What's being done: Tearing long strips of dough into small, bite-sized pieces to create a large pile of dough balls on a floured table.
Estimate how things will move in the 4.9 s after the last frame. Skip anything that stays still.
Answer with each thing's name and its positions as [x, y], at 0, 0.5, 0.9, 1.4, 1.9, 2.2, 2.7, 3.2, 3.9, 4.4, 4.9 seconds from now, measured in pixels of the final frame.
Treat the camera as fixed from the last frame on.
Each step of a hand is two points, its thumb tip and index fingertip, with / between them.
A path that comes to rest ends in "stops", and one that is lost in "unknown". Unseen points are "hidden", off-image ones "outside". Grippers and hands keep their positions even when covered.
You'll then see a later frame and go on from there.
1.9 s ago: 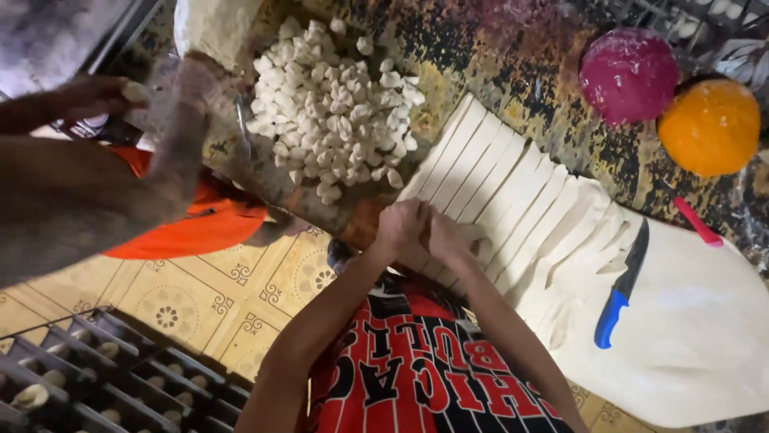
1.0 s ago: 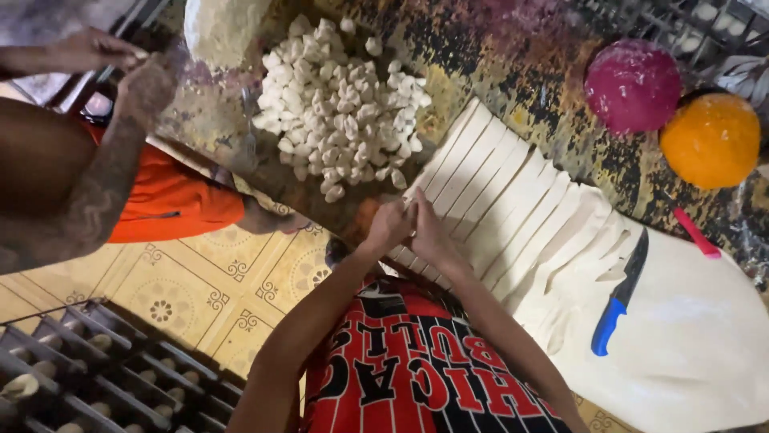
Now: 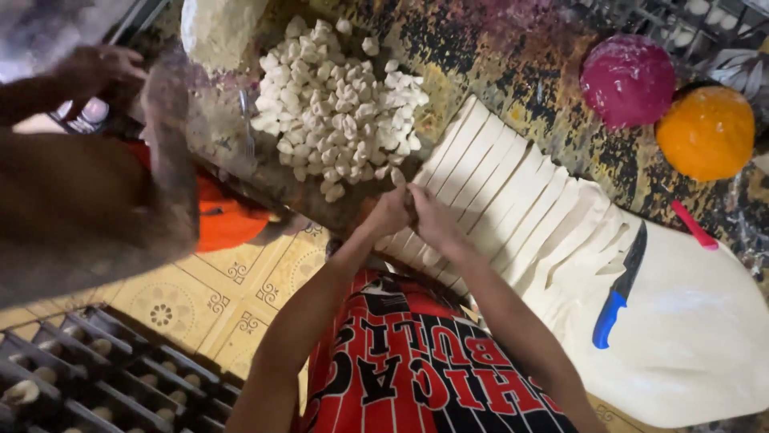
strip of white dough: [423, 241] [418, 239] [421, 240] [415, 247] [421, 206] [412, 233] [409, 216] [412, 227] [416, 236] [399, 221] [419, 231]
left hand: [421, 213]/[417, 204] [421, 197]/[410, 209] [416, 200]/[410, 177] [415, 197]/[405, 210] [425, 198]/[418, 193] [409, 179]/[410, 171] [409, 210]/[407, 208] [415, 191]/[405, 203] [419, 193]/[411, 208] [408, 154]/[401, 160] [418, 199]/[411, 215]
right hand: [403, 218]/[409, 199] [413, 233]/[422, 236] [416, 194]/[415, 192] [415, 236]/[420, 237] [418, 214]/[420, 215] [415, 243]/[418, 244] [424, 224]/[411, 203] [415, 240]/[418, 241] [411, 228]/[417, 200] [409, 211]/[410, 218] [416, 228]/[417, 205]

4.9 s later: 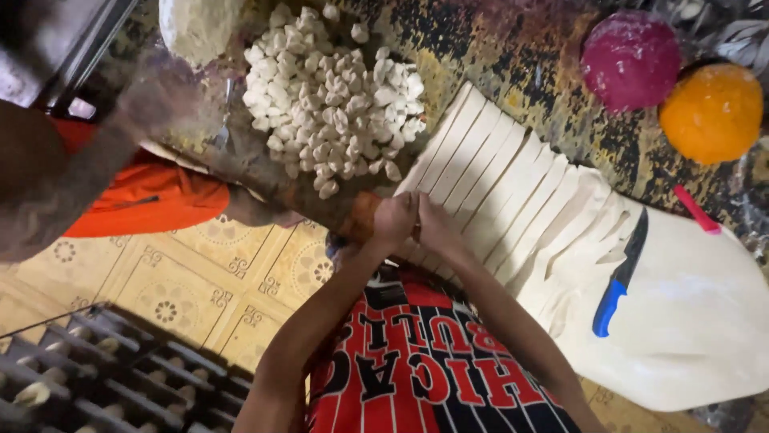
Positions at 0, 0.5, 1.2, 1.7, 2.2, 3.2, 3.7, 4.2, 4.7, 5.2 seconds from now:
strip of white dough: [416, 229] [380, 237] [420, 225] [415, 223] [411, 229] [425, 200] [407, 236] [417, 232] [412, 236] hidden
left hand: [414, 196]/[407, 211] [405, 160]/[390, 165] [421, 200]/[411, 210] [413, 211]/[409, 199] [412, 199]/[405, 210] [406, 191]/[398, 170] [408, 203]/[399, 216] [418, 221]/[413, 206] [409, 220]/[405, 220] [387, 232]/[388, 222]
right hand: [412, 226]/[412, 203] [395, 245]/[382, 237] [418, 229]/[420, 232] [412, 225]/[414, 203] [413, 247]/[415, 237] [407, 210]/[414, 192] [415, 238]/[415, 238] [436, 221]/[431, 213] [409, 256]/[418, 246] [413, 246]/[415, 244]

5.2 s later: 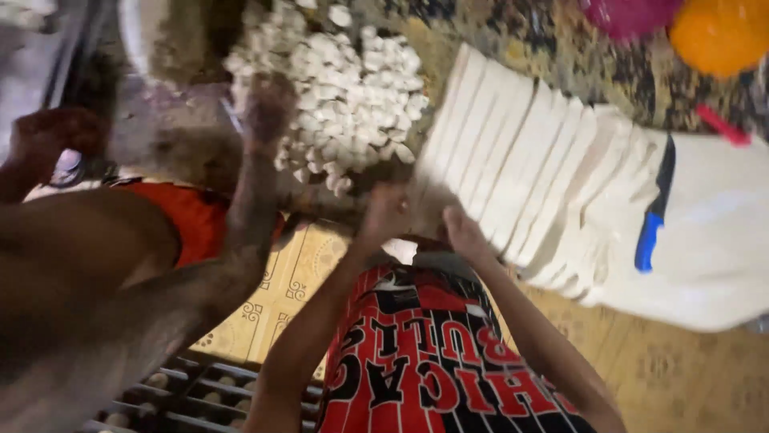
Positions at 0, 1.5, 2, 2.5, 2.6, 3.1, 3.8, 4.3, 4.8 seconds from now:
long strip of white dough: hidden [630, 188] [484, 210] [466, 208] [485, 217] [559, 151] [549, 155] stops
left hand: [419, 208]/[418, 198] [574, 201]/[575, 194] [429, 219]/[413, 193] [418, 212]/[408, 192] [413, 212]/[407, 199] [420, 202]/[421, 219] [409, 174]/[407, 187] [421, 193]/[415, 206] [419, 183]/[415, 197]
right hand: [445, 217]/[444, 214] [663, 143]/[671, 122] [547, 244]/[556, 237] [525, 250]/[530, 232] [558, 250]/[563, 227] [479, 224]/[474, 188] [430, 236]/[437, 229] [441, 224]/[424, 188] [435, 221]/[437, 217]

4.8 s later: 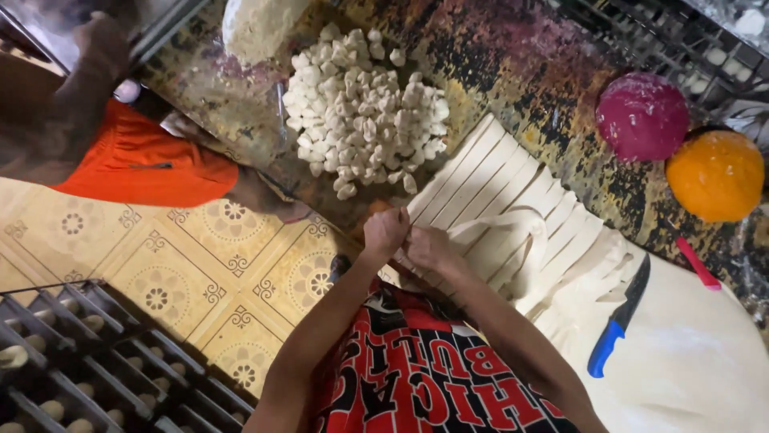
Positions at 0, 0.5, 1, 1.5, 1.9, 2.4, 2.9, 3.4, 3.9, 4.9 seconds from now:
long strip of white dough: [521, 221] [521, 228] [522, 229] [519, 229] [517, 230] [523, 234] [515, 233] [518, 239] [513, 239] [512, 237]
left hand: [405, 212]/[398, 226] [399, 206]/[396, 192] [408, 219]/[401, 234] [406, 211]/[401, 213] [401, 217]/[394, 230] [425, 202]/[411, 190] [404, 215]/[400, 229] [414, 228]/[409, 216] [404, 211]/[397, 228] [411, 212]/[403, 225]
right hand: [407, 248]/[411, 247] [393, 230]/[392, 218] [395, 241]/[399, 252] [401, 240]/[404, 216] [391, 247]/[400, 247] [409, 215]/[410, 214] [412, 258]/[415, 254] [414, 223]/[411, 229] [399, 253]/[406, 258] [406, 257]/[410, 256]

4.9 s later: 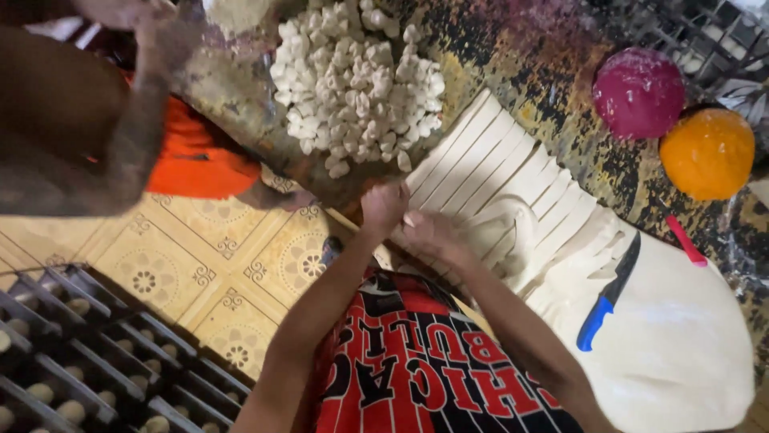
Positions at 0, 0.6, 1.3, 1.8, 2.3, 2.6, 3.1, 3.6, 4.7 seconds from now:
long strip of white dough: [509, 212] [510, 217] [510, 221] [506, 223] [505, 225] [503, 226] [508, 229] [502, 228] [510, 232]
left hand: [407, 186]/[398, 200] [413, 197]/[408, 202] [413, 207]/[416, 195] [403, 175]/[395, 188] [412, 206]/[405, 214] [403, 186]/[398, 201] [411, 217]/[411, 207] [406, 162]/[394, 173] [413, 199]/[410, 171]
right hand: [402, 232]/[406, 231] [419, 227]/[410, 202] [414, 222]/[411, 199] [403, 226]/[400, 232] [418, 231]/[417, 201] [401, 236]/[406, 229] [410, 226]/[409, 211] [383, 226]/[389, 228] [413, 201]/[420, 185]

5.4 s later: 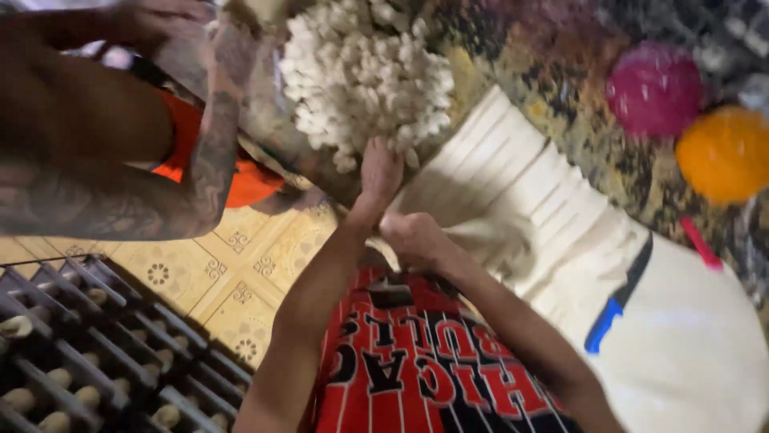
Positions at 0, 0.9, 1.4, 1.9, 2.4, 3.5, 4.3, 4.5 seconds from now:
long strip of white dough: [495, 236] [502, 243] [489, 251] [492, 252] [453, 177] [424, 213] [437, 214] [431, 210]
left hand: [398, 154]/[393, 155] [445, 225]/[446, 214] [444, 212]/[444, 208] [428, 202]/[420, 213] [425, 164]/[416, 135] [426, 153]/[415, 143] [433, 168]/[423, 181] [427, 164]/[416, 166]
right hand: [398, 233]/[391, 226] [464, 245]/[456, 230] [448, 225]/[447, 224] [421, 235]/[427, 217] [447, 171]/[435, 177] [422, 212]/[424, 201] [435, 211]/[438, 228] [432, 198]/[432, 211]

